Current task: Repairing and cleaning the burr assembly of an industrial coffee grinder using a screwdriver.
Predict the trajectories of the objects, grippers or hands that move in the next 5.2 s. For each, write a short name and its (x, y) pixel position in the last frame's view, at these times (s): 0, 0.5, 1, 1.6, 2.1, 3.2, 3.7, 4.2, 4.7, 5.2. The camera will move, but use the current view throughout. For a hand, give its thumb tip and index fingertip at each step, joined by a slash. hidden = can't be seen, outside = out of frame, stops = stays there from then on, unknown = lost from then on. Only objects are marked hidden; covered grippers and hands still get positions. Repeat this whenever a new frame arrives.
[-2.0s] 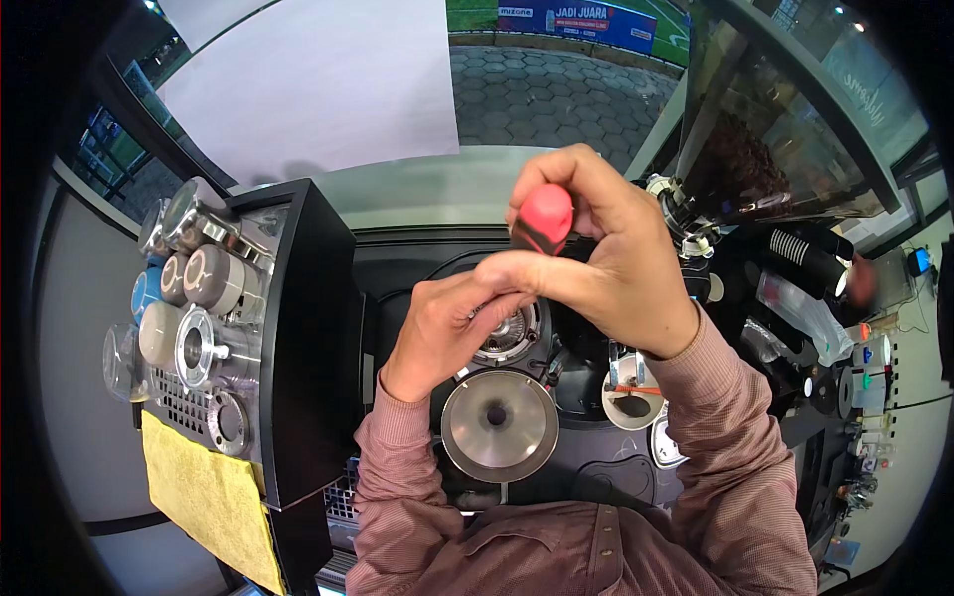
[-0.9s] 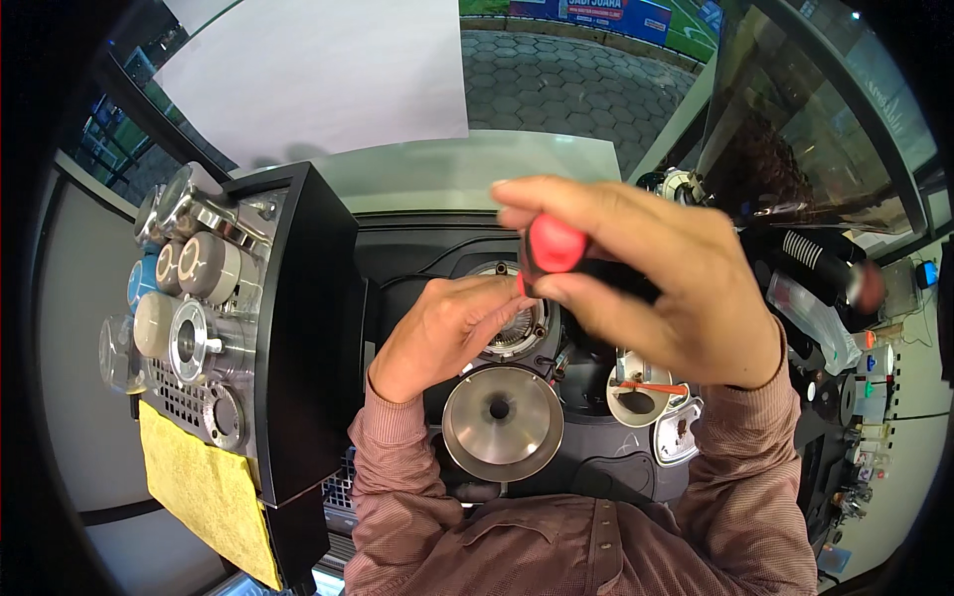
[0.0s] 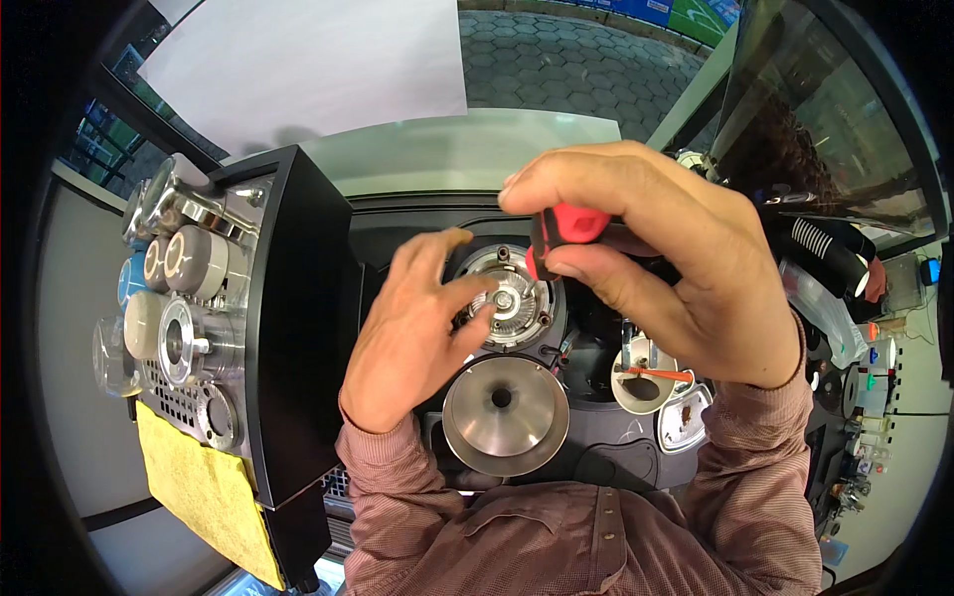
red and black screwdriver: (555, 235) (558, 236) (537, 212) (540, 201) (570, 215) (535, 262) (529, 237) (557, 221) (609, 251) (797, 438)
left hand: (493, 314)/(488, 281) (544, 370)/(475, 320) (564, 384)/(494, 315) (572, 384)/(498, 321) (576, 378)/(500, 334) (583, 364)/(509, 334) (586, 359)/(511, 325) (590, 361)/(516, 323) (591, 354)/(515, 319) (562, 411)/(604, 333)
right hand: (564, 272)/(530, 204) (557, 277)/(533, 205) (532, 242)/(518, 161) (526, 223)/(525, 146) (517, 194)/(565, 135) (549, 278)/(588, 236) (529, 228)/(565, 202) (552, 199)/(605, 210) (627, 258)/(670, 257) (812, 464)/(789, 438)

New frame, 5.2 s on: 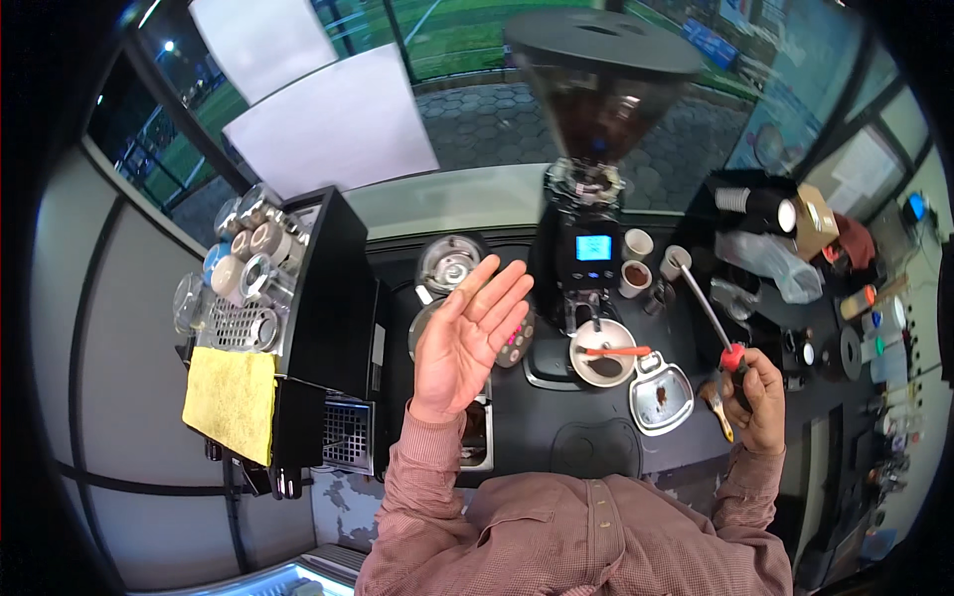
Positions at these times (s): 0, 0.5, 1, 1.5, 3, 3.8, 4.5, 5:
red and black screwdriver: (727, 350) (769, 421) (776, 441) (776, 450) (760, 449) (640, 412) (632, 380) (624, 366)
left hand: (455, 290)/(491, 258) (640, 403)/(632, 403) (647, 389)/(645, 376) (604, 361)/(599, 356) (663, 391)/(661, 376) (456, 419)/(450, 408) (430, 266)/(429, 256) (459, 272)/(462, 261)
right hand: (752, 370)/(725, 357) (779, 438)/(768, 429) (782, 461)/(780, 450) (780, 468)/(778, 459) (765, 465)/(760, 455) (658, 427)/(652, 411) (645, 401)/(642, 390) (637, 382)/(635, 375)

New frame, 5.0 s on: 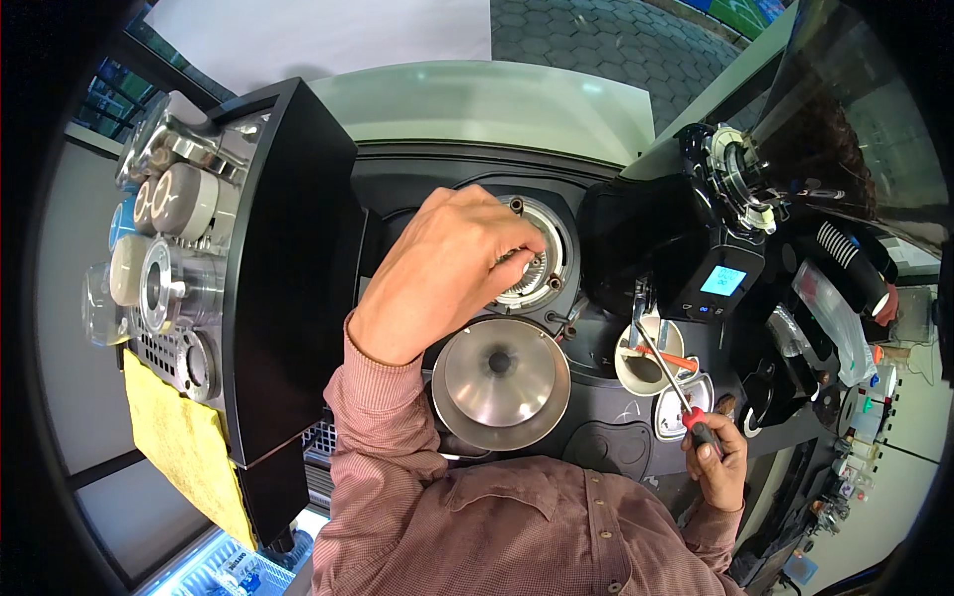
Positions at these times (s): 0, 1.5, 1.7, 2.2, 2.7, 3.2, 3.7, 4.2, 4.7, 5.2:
red and black screwdriver: (690, 413) (691, 408) (708, 394) (718, 322) (648, 279) (624, 250) (569, 236) (592, 191) (612, 183) (617, 154)
left hand: (524, 261)/(532, 244) (524, 269)/(530, 257) (522, 269)/(530, 257) (518, 261)/(531, 235) (522, 267)/(534, 247) (523, 263)/(529, 249) (521, 266)/(532, 250) (555, 255)/(556, 224) (557, 262)/(564, 233) (551, 246)/(555, 221)
right hand: (704, 448)/(694, 420) (705, 445)/(698, 415) (713, 435)/(721, 396) (757, 379)/(762, 319) (719, 323)/(686, 270) (674, 278)/(664, 209) (593, 202)/(622, 137) (572, 203)/(595, 112) (582, 248)/(595, 148) (582, 189)/(560, 70)

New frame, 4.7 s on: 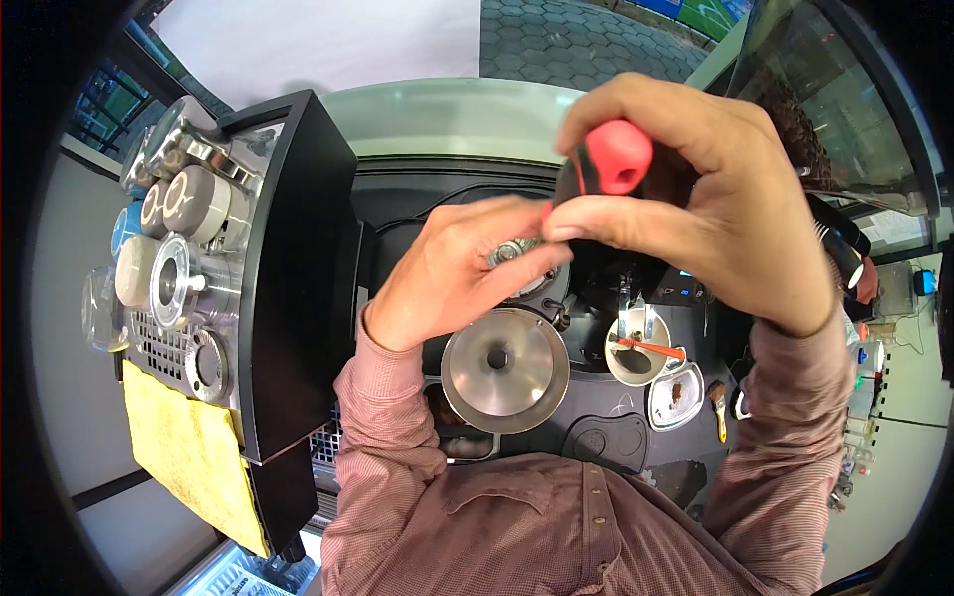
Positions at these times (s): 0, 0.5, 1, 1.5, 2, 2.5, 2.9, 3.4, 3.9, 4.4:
red and black screwdriver: (596, 171) (598, 150) (572, 186) (588, 182) (577, 167) (564, 203) (560, 222) (556, 224) (583, 214) (564, 213)
left hand: (549, 252)/(554, 226) (543, 238)/(545, 215) (529, 256)/(535, 239) (521, 249)/(535, 218) (533, 258)/(534, 241) (503, 258)/(507, 232) (484, 252)/(485, 220) (481, 249)/(459, 206) (479, 240)/(456, 200) (490, 243)/(488, 209)
right hand: (575, 225)/(582, 145) (573, 177)/(550, 85) (572, 244)/(554, 133) (577, 227)/(537, 112) (569, 245)/(556, 128) (586, 235)/(556, 186) (604, 212)/(599, 182) (586, 230)/(589, 189) (580, 197)/(633, 175) (566, 231)/(613, 189)

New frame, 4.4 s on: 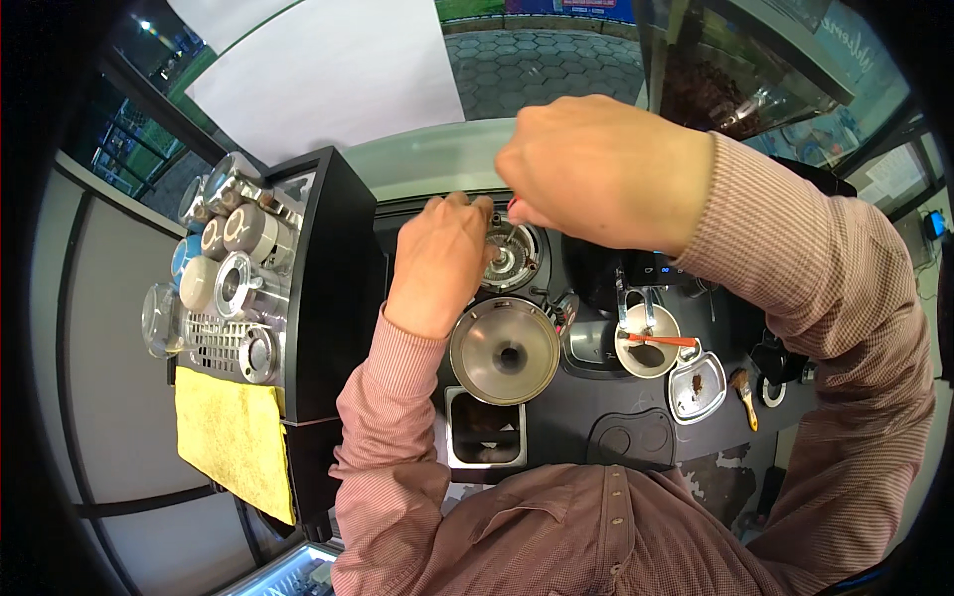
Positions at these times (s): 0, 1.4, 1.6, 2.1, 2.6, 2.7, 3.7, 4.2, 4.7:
red and black screwdriver: (514, 206) (517, 195) (506, 197) (514, 185) (512, 195) (515, 201) (542, 209) (523, 218) (511, 211)
left hand: (486, 252)/(481, 224) (505, 259)/(490, 259) (497, 258)/(488, 259) (495, 258)/(497, 257) (497, 252)/(501, 250) (490, 251)/(494, 249) (498, 256)/(504, 250) (508, 253)/(512, 251) (496, 254)/(502, 248)
right hand: (518, 218)/(550, 182) (532, 200)/(549, 159) (523, 201)/(535, 151) (524, 196)/(527, 155) (516, 191)/(553, 167) (525, 189)/(560, 158) (549, 204)/(581, 182) (554, 211)/(550, 189) (515, 202)/(528, 183)

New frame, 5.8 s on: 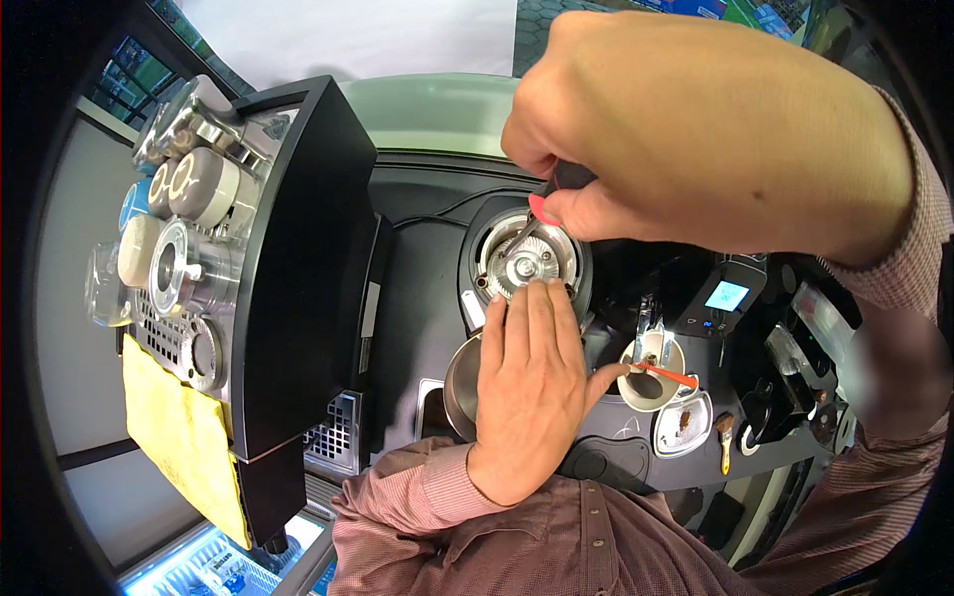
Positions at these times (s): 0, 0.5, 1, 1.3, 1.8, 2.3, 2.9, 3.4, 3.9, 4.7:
red and black screwdriver: (549, 203) (530, 227) (517, 207) (535, 197) (568, 221) (791, 471) (766, 587) (753, 517) (767, 409) (777, 457)
left hand: (613, 364)/(558, 286) (611, 335)/(549, 318) (620, 335)/(557, 309) (621, 329)/(560, 306) (617, 314)/(551, 297) (619, 341)/(570, 271) (741, 535)/(757, 516) (661, 553)/(653, 552) (613, 584)/(611, 572) (568, 394)/(524, 352)
right hand: (578, 206)/(596, 180) (590, 208)/(606, 184) (558, 155)/(615, 146) (556, 152)/(607, 181) (573, 173)/(610, 199) (770, 412)/(775, 369) (713, 517)/(726, 495) (730, 504)/(736, 492) (750, 406)/(763, 394) (612, 373)/(604, 347)

